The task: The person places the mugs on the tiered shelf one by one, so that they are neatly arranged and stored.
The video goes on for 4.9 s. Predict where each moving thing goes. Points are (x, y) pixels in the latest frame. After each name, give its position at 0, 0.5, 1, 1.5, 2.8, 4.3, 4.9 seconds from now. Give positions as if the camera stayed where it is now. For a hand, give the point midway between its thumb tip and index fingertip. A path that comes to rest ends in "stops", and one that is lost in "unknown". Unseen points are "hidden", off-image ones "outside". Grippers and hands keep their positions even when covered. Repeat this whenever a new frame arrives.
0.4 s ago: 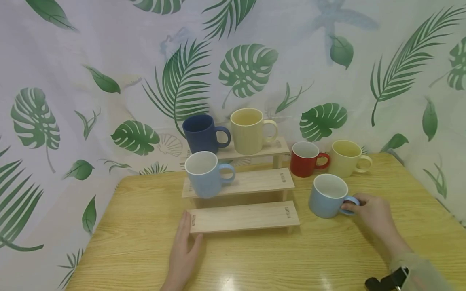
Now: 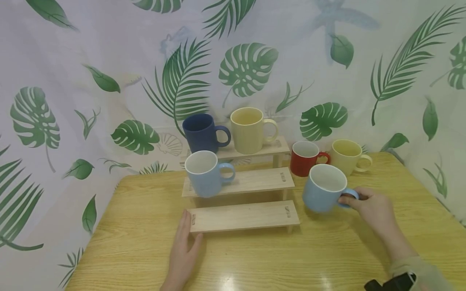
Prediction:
light blue mug: (324, 188) (311, 178) (273, 176) (256, 171) stops
right hand: (340, 194) (329, 184) (296, 178) (279, 171) (275, 168) (308, 152) (308, 155)

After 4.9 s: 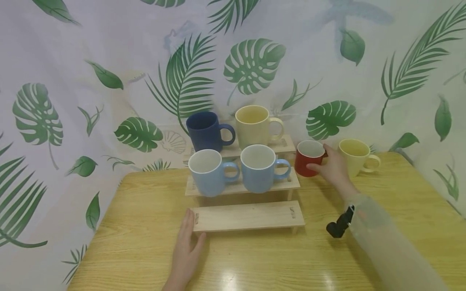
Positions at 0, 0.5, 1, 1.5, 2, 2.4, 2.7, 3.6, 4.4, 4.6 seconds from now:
red mug: (309, 158) (307, 161) (306, 161) (307, 170) (313, 178) (319, 177) (324, 179) (287, 209) (222, 219) (215, 220)
right hand: (313, 155) (317, 162) (315, 169) (319, 178) (326, 184) (333, 183) (341, 181) (307, 203) (248, 211) (240, 211)

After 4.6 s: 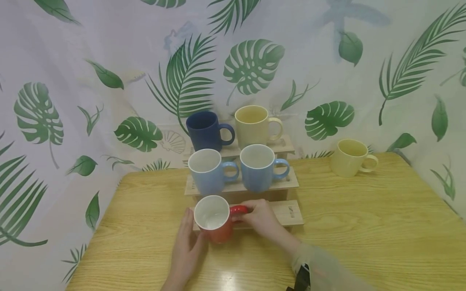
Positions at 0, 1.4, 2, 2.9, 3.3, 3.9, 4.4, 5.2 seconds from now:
right hand: (240, 210) (237, 204) (239, 204) (283, 204) (314, 186) (344, 160) (356, 156) (351, 168)

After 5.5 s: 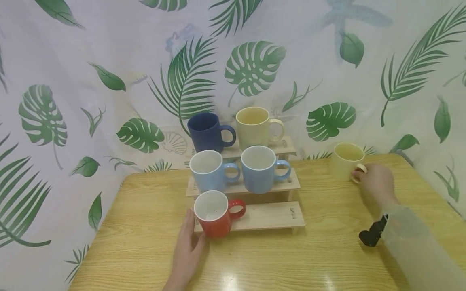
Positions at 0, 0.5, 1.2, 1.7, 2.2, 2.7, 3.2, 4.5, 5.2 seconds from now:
yellow mug: (346, 162) (338, 172) (327, 189) (321, 190) (294, 207) (270, 211) (264, 212) stops
right hand: (350, 171) (346, 181) (341, 196) (339, 199) (316, 209) (293, 211) (288, 210) (285, 205) (288, 208)

